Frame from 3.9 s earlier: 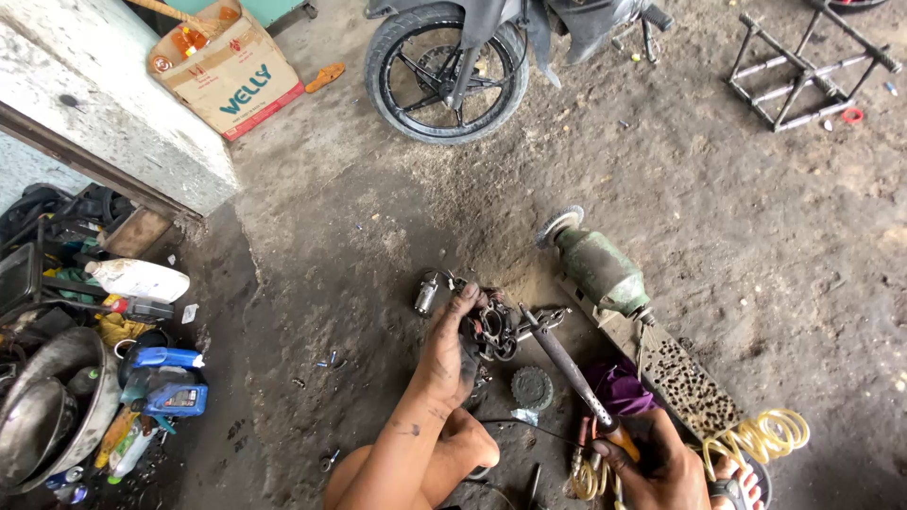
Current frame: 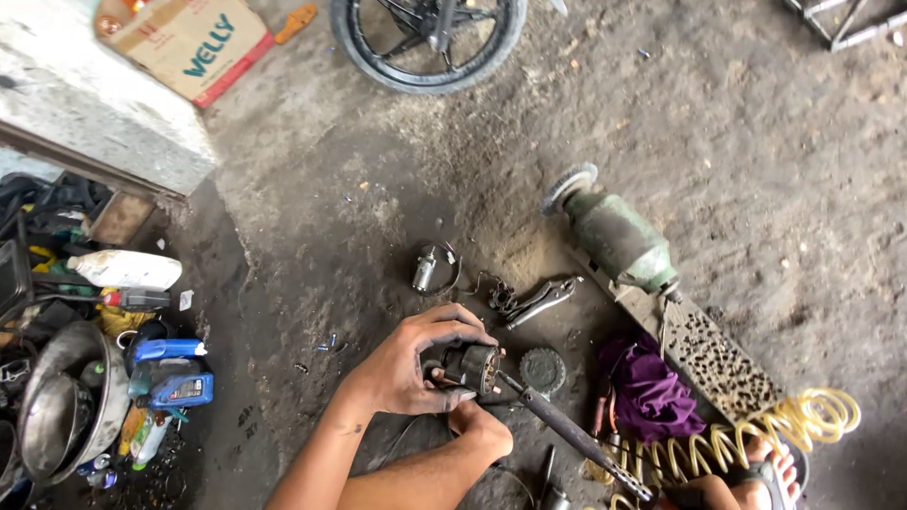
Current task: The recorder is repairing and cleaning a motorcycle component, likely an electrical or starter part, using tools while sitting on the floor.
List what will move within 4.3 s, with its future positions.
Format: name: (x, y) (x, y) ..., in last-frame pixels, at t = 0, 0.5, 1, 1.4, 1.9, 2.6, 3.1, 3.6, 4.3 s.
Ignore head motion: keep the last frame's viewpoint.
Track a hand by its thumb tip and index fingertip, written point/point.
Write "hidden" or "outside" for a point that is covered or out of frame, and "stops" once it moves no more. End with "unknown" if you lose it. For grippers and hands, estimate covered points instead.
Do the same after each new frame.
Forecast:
soldering iron with orange handle: hidden hidden (580, 466) (576, 466) (567, 476) (561, 477) stops

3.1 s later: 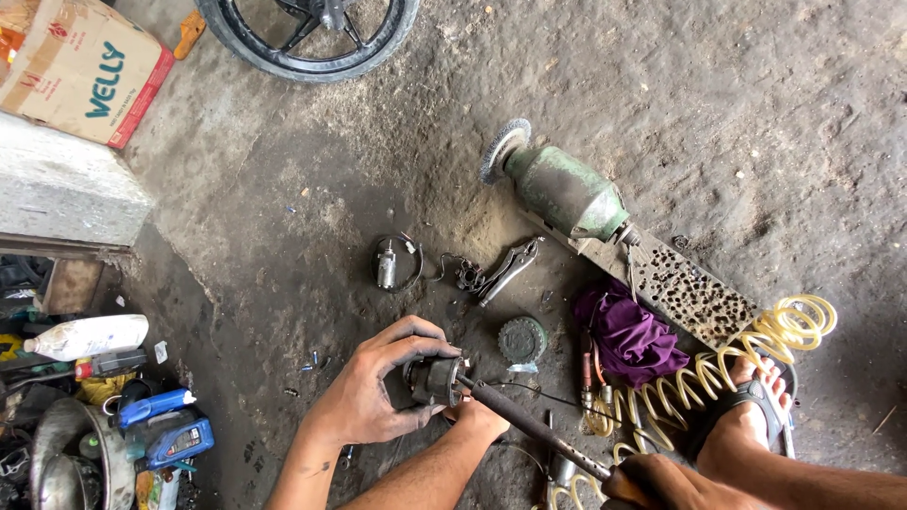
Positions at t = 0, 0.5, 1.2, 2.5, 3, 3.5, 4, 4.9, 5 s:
soldering iron with orange handle: (561, 446) (561, 444) (561, 446) (568, 454) (566, 453) (562, 452) (553, 458) stops
right hand: (636, 489)/(647, 465) (620, 483)/(648, 468) (630, 485)/(641, 473) outside/(658, 475) (622, 492)/(639, 483) (620, 496)/(634, 488) (614, 502)/(630, 499) outside/(614, 505) outside/(615, 506)

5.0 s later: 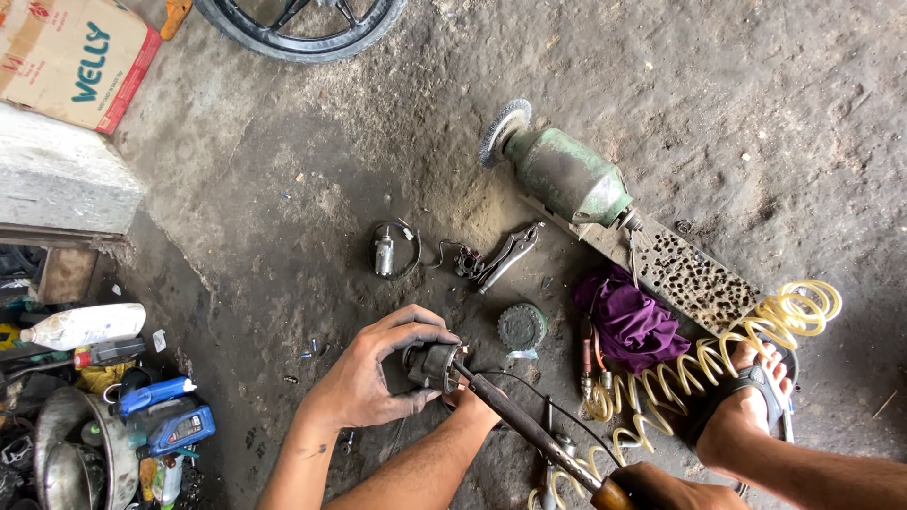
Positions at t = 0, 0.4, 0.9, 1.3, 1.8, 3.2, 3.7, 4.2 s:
right hand: (609, 496)/(618, 489) (607, 495)/(616, 487) (620, 501)/(609, 494) (616, 493)/(615, 484) (612, 497)/(616, 486) (607, 480)/(626, 483) stops

